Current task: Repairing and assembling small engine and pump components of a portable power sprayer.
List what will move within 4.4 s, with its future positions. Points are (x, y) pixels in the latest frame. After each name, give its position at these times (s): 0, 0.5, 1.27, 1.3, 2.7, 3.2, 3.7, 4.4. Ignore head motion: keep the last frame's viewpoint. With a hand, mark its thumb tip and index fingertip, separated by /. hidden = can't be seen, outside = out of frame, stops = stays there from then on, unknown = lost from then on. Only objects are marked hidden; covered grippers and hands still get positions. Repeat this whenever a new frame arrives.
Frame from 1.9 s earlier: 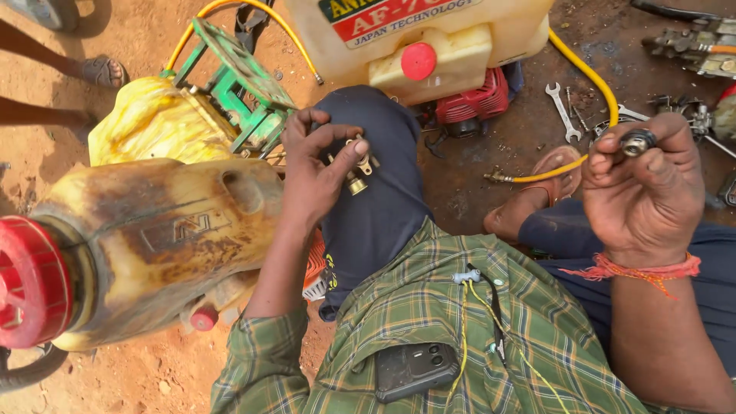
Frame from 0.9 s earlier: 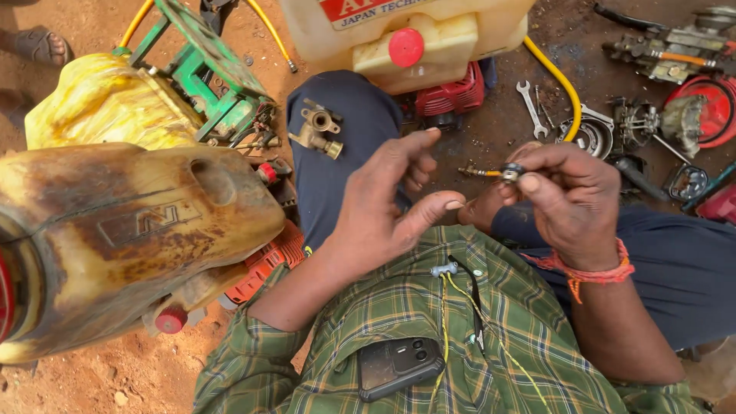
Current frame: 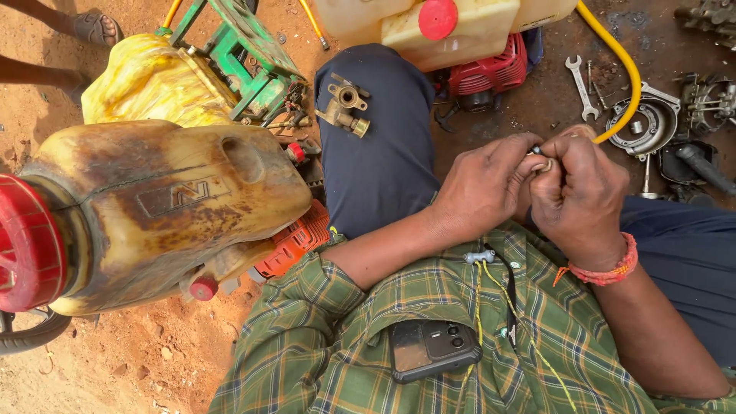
small black and silver valve insert: (536, 151) (547, 150) (555, 139) (558, 137) (562, 138) (559, 145) (567, 146) (565, 152)
left hand: (539, 162)/(534, 143) (543, 162)/(561, 120) (543, 128)/(555, 129) (543, 129)/(557, 129) (540, 140)/(554, 127) (542, 145)/(555, 132) (554, 147)/(566, 136) (553, 154)/(565, 142)
right hand: (545, 154)/(554, 153) (551, 159)/(562, 155) (561, 149)/(573, 131) (564, 149)/(576, 131) (568, 156)/(581, 137) (565, 158)/(577, 149) outside outside

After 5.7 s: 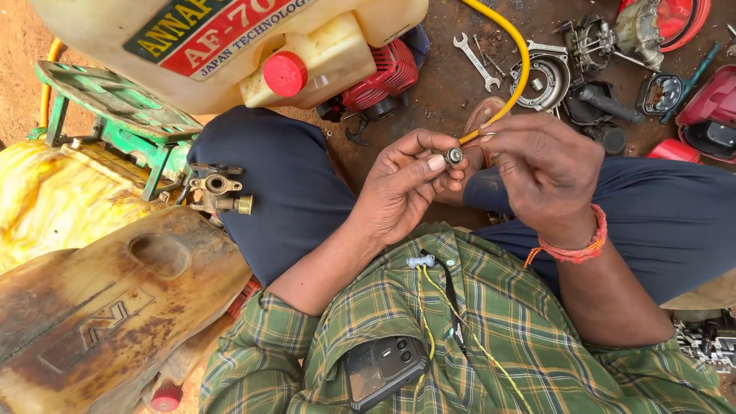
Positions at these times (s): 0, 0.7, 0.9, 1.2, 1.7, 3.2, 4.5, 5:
small black and silver valve insert: (454, 155) (449, 147) (447, 145) (440, 144) (450, 143) (432, 143) (434, 148) (440, 153)
left hand: (437, 159)/(450, 145) (435, 151)/(445, 134) (437, 150)/(449, 131) (438, 149)/(448, 128) (444, 153)/(453, 131) (420, 128)/(439, 143) (429, 152)/(420, 124) (443, 160)/(429, 162)
right hand: (495, 143)/(494, 133) (478, 149)/(459, 142) (479, 150)/(456, 140) (471, 146)/(459, 132) (465, 152)/(457, 139) (438, 154)/(444, 147) (441, 151)/(446, 146) (448, 154)/(442, 157)

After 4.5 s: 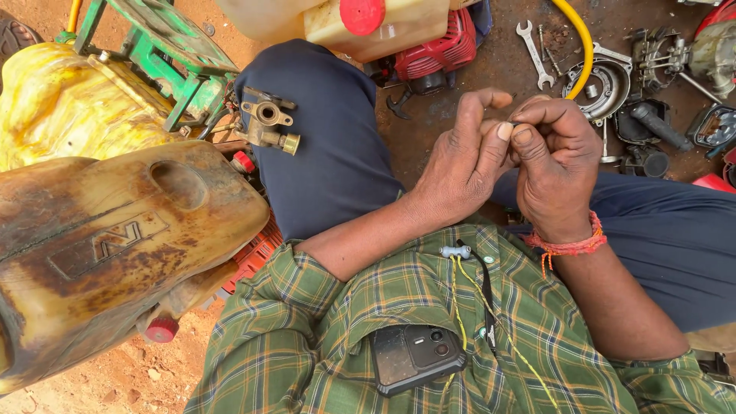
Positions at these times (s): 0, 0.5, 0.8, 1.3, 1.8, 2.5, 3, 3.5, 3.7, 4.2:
brass pump valve body: (267, 122) (267, 122) (267, 122) (267, 122) (267, 122) (454, 172) (464, 170) (481, 159) (490, 147) (481, 143)
small black and silver valve insert: (511, 124) (519, 129) (525, 132) (535, 138) (509, 154) (475, 174) (506, 174) (496, 158) (504, 148) (495, 147)
left hand: (506, 126)/(501, 95) (516, 139)/(496, 140) (528, 146)/(510, 135) (486, 160)/(478, 135) (328, 141)/(236, 83) (456, 196)/(457, 139) (504, 206)/(465, 145) (485, 179)/(503, 114) (490, 165)/(504, 110) (500, 155)/(498, 118)
right hand: (519, 128)/(523, 124) (523, 134)/(513, 136) (532, 136)/(528, 125) (542, 143)/(539, 131) (506, 163)/(508, 148) (480, 189)/(490, 162) (511, 187)/(512, 163) (492, 171)/(509, 159) (497, 160)/(519, 135) (492, 161)/(506, 132)

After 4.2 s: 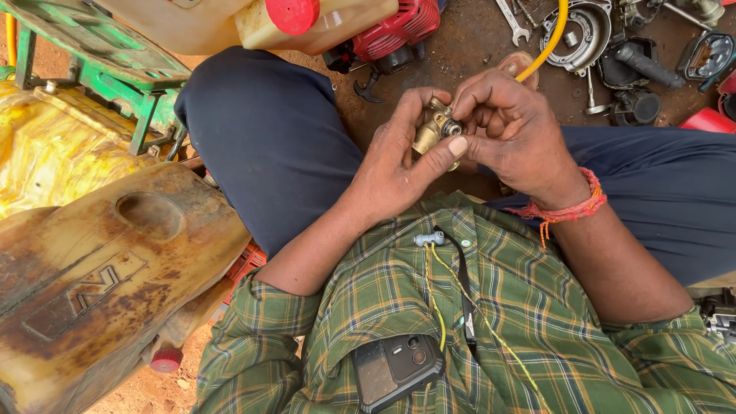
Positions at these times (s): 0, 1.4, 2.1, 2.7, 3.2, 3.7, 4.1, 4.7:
brass pump valve body: (432, 129) (410, 133) (438, 152) (421, 132) (422, 128) (423, 131) (428, 129) (440, 130)
small black and silver valve insert: (452, 129) (423, 118) hidden hidden hidden hidden hidden hidden
yellow hose with brass end fitting: (558, 32) (481, 20) (492, 53) (468, 50) (457, 52) (464, 51) (480, 44) (505, 53)
left hand: (456, 138)/(448, 98) (389, 68)/(425, 95) (447, 99)/(460, 119) (424, 82)/(440, 84) (428, 81)/(444, 77) (427, 79)/(445, 77) (431, 77)/(448, 76) (425, 65)/(446, 72)
right hand: (453, 144)/(462, 111) (501, 107)/(503, 67) (472, 151)/(464, 123) (445, 128)/(460, 115) (436, 123)/(457, 117) (429, 120)/(465, 118) (433, 118)/(472, 119) (482, 96)/(523, 102)

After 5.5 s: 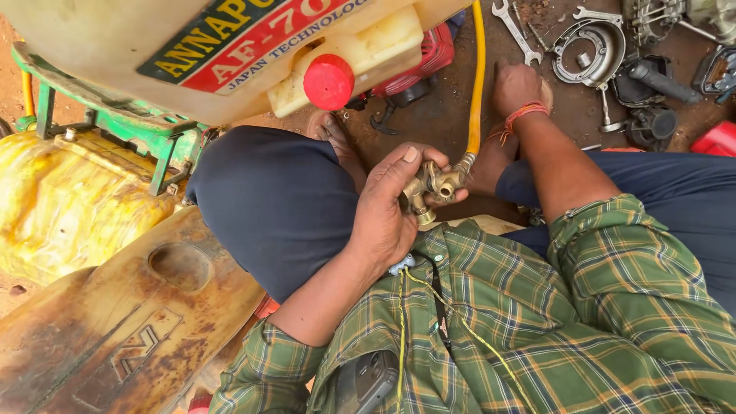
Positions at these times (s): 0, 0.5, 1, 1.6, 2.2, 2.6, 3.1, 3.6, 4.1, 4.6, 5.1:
brass pump valve body: (419, 198) (429, 215) (439, 218) (441, 224) (449, 203) (450, 202) (453, 209) (449, 204) (452, 211) stops
yellow hose with brass end fitting: (475, 115) (437, 129) (452, 137) (465, 129) (474, 139) (483, 139) (470, 143) (473, 142) (472, 143) (477, 137) (477, 137)
left hand: (414, 155)/(439, 162) (429, 164)/(462, 173) (464, 191)/(470, 181) (459, 193)/(468, 191) (464, 215)/(465, 173) (468, 215)/(470, 177) (462, 218)/(462, 197) (465, 215)/(460, 189) (498, 239)/(463, 191) (483, 232)/(460, 184) (482, 230)/(461, 179)
right hand: (499, 79)/(499, 70) (573, 200)/(578, 201) (489, 177)/(483, 170) (471, 175)/(466, 165) (485, 211)/(485, 197) (490, 207)/(496, 198) (477, 210)/(478, 200) (468, 201)/(481, 193) (471, 207)/(483, 195) (463, 210)/(481, 198) (464, 206)/(484, 196)

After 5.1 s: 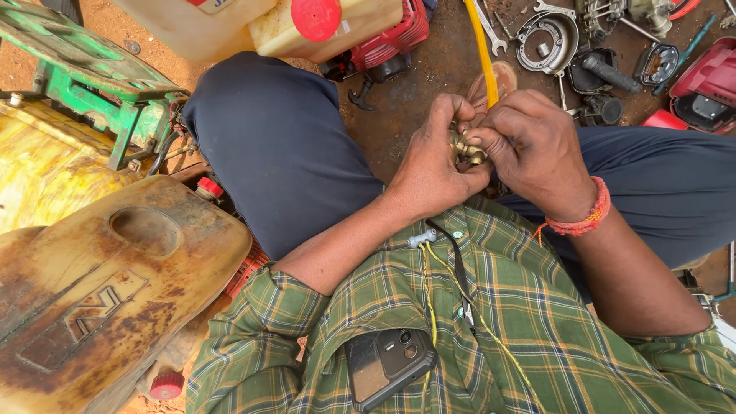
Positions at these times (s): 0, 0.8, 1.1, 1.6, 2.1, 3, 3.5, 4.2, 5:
brass pump valve body: (460, 148) (466, 153) (452, 140) (445, 130) (449, 146) (448, 137) (450, 136) (449, 138) (451, 122)
yellow hose with brass end fitting: (488, 71) (493, 67) (498, 68) (493, 62) (503, 55) (533, 41) (505, 48) (506, 33) (574, 35)
left hand: (486, 170)/(469, 116) (486, 171)/(471, 117) (484, 148)/(472, 117) (474, 128)/(461, 109) (444, 97)/(460, 102) (457, 89)/(467, 92) (467, 106)/(466, 94) (459, 104)/(454, 90) (459, 73)/(468, 79)
right hand: (471, 144)/(491, 133) (472, 146)/(489, 132) (502, 125)/(518, 120) (466, 144)/(479, 132) (462, 140)/(483, 130) (466, 137)/(496, 129) (490, 135)/(499, 115) (470, 130)/(494, 117) (613, 125)/(640, 102)

